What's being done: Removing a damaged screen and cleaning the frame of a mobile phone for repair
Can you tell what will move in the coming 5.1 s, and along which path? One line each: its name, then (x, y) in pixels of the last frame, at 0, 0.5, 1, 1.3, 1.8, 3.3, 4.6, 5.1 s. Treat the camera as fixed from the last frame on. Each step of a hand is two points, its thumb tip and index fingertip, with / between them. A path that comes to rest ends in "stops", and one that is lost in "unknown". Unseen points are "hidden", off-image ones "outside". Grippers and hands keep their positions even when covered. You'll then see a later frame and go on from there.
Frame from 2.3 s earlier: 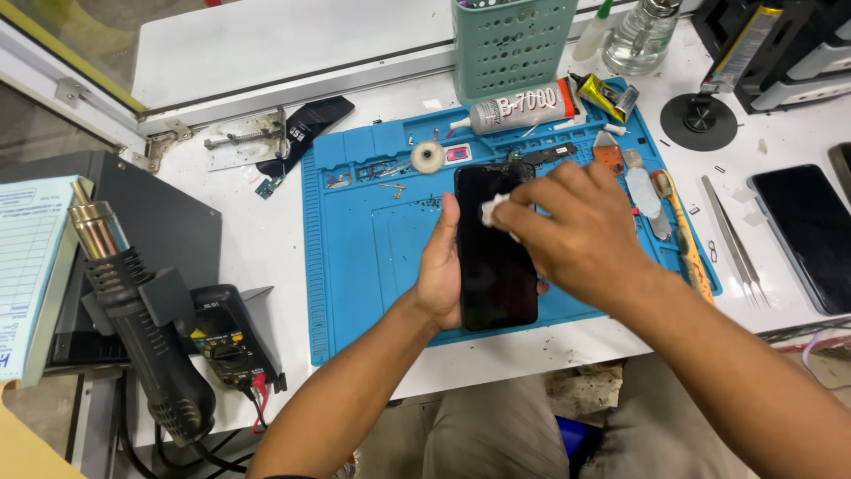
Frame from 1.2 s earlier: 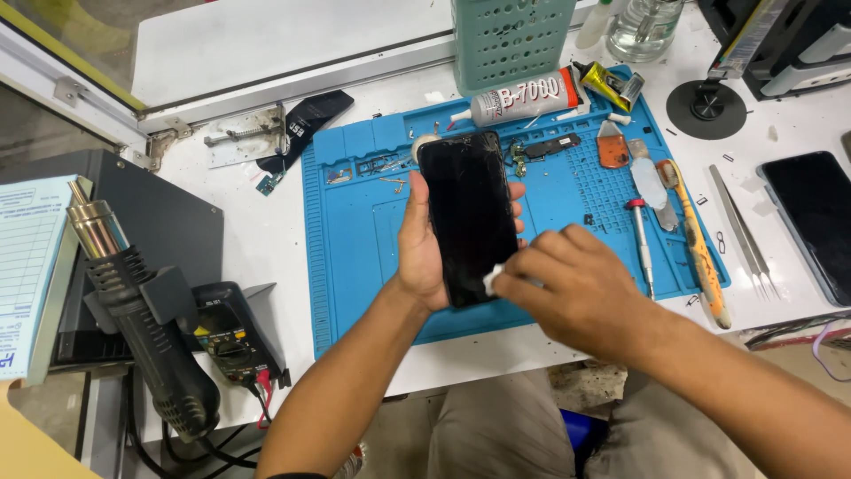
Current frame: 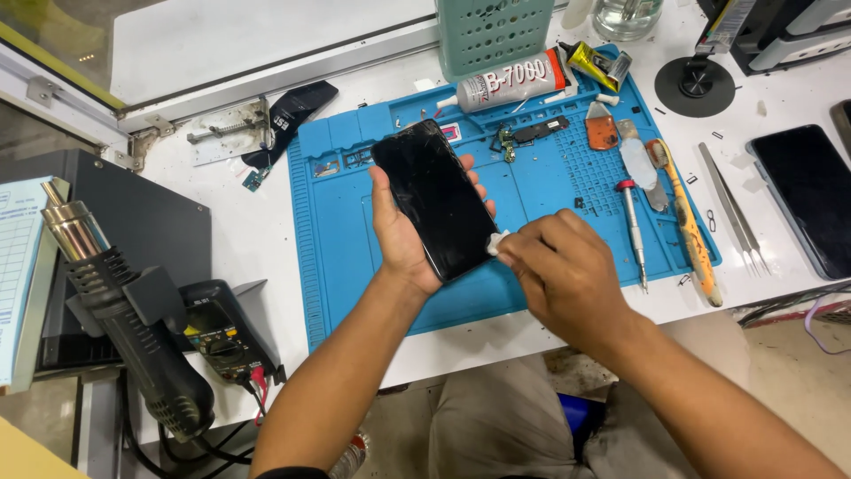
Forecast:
black phone with cracked screen: (436, 201) (446, 196) (457, 192) (465, 198) (495, 231) (485, 214) (506, 206) (482, 194)
crumpled white tissue: (497, 243) (495, 253) (521, 255) (532, 262) (535, 222) (624, 135) (624, 142) (624, 142)
left hand: (373, 166)/(470, 157) (379, 162)/(485, 154) (459, 171)/(482, 162) (471, 179)/(493, 172) (504, 222)/(511, 215) (495, 197)/(514, 186) (525, 223)/(526, 211) (502, 212)/(497, 190)
right hand: (498, 251)/(497, 256) (502, 259)/(496, 260) (532, 250)/(529, 244) (544, 248)/(541, 245) (541, 205)/(545, 207) (639, 139)/(632, 114) (537, 279)/(521, 266) (849, 219)/outside

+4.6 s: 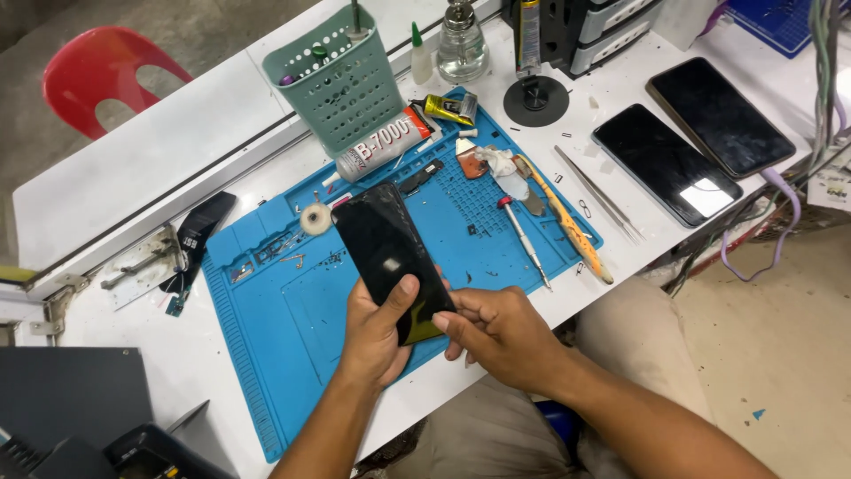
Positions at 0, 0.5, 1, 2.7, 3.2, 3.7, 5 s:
black phone with cracked screen: (395, 263) (374, 258) (385, 264) (385, 265) (384, 261) (376, 256) (383, 261)
left hand: (415, 274)/(417, 261) (393, 271)/(391, 248) (406, 277)/(398, 252) (402, 274)/(401, 253) (399, 272)/(400, 254) (389, 272)/(387, 245) (395, 276)/(390, 265)
right hand: (442, 321)/(429, 312) (670, 187)/(669, 175) outside unknown

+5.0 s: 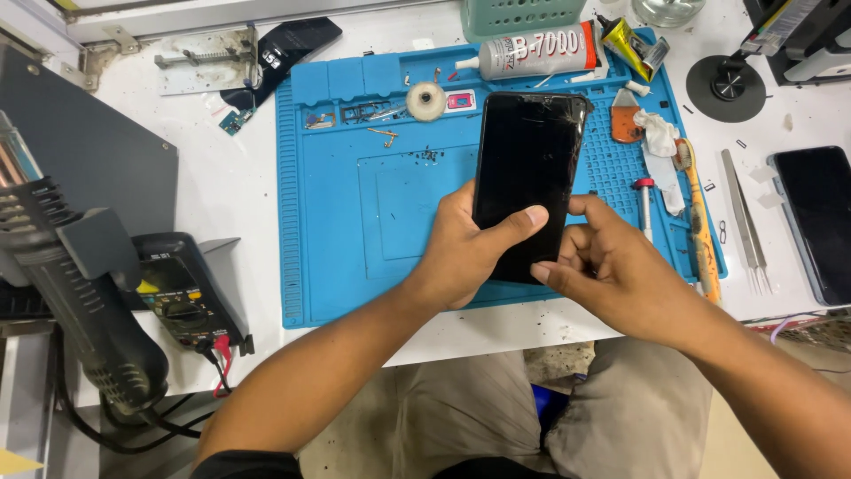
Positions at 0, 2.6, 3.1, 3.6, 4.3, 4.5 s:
black phone with cracked screen: (527, 186) (510, 216) (514, 213) (530, 202) (524, 185) (518, 182)
left hand: (538, 210)/(527, 195) (525, 215)/(520, 205) (529, 212)/(526, 200) (545, 210)/(536, 181) (544, 196)/(537, 170) (541, 192)/(530, 162)

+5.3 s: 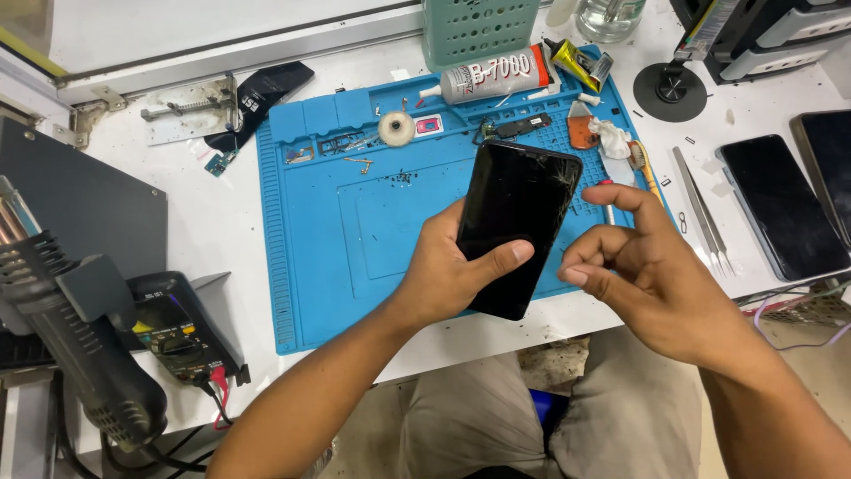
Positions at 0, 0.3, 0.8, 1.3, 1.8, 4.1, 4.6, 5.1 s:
black phone with cracked screen: (515, 226) (529, 237) (527, 247) (529, 258) (542, 291) (481, 245) (480, 253) (491, 267)
left hand: (525, 246)/(512, 222) (536, 261)/(521, 238) (544, 266)/(523, 242) (547, 280)/(532, 252) (553, 316)/(505, 313) (490, 217)/(488, 208) (489, 223)/(490, 204) (507, 234)/(506, 218)
right hand: (572, 274)/(582, 202) (568, 275)/(585, 190) (548, 272)/(569, 227) (575, 290)/(597, 294) (562, 325)/(561, 261) unknown

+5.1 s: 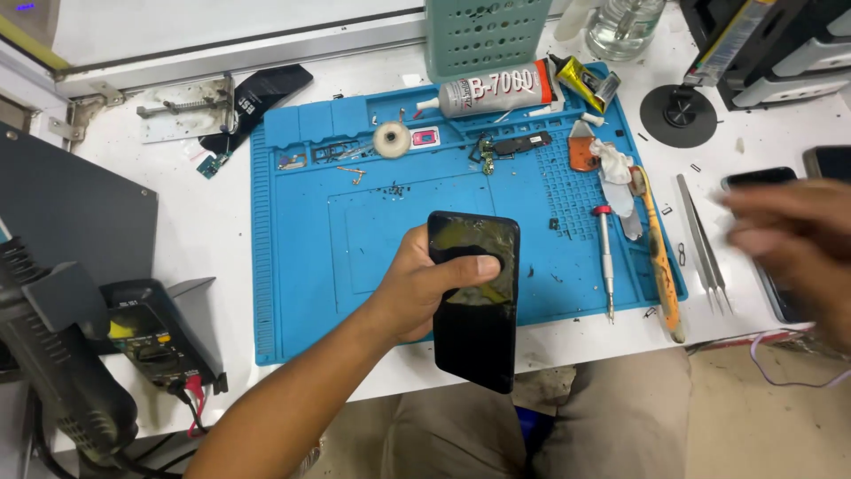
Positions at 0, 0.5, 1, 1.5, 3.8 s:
black phone with cracked screen: (475, 298) (476, 309) (479, 317) (481, 335) (457, 201)
left hand: (493, 266)/(494, 247) (504, 284)/(508, 265) (514, 295)/(514, 272) (513, 305)/(523, 283) (484, 230)/(486, 216)
right hand: (692, 267)/(677, 176) (545, 275)/(523, 237) (532, 276)/(519, 252) (554, 291)/(533, 261) outside

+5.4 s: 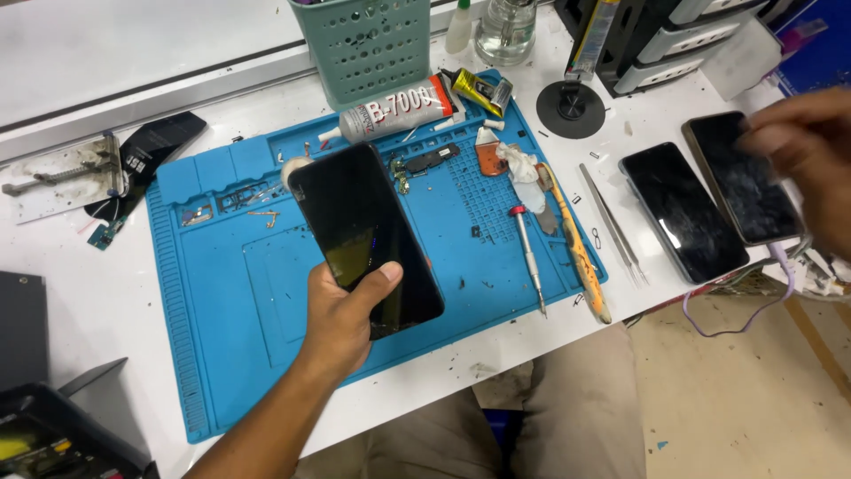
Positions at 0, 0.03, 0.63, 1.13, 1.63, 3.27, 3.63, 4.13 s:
black phone with cracked screen: (366, 241) (367, 241) (365, 252) (376, 256) (391, 257) (396, 292) (394, 295) (392, 300)
left hand: (395, 267)/(391, 264) (396, 269)/(388, 271) (401, 278)/(367, 299) (407, 283)/(372, 310) (396, 266)/(417, 257) (416, 303)/(408, 277) (415, 299)/(409, 265) (410, 301)/(412, 262)
right hand: (704, 164)/(696, 147) (704, 164)/(696, 147) (455, 323)/(431, 256) (441, 322)/(428, 264) (458, 321)/(436, 278) unknown

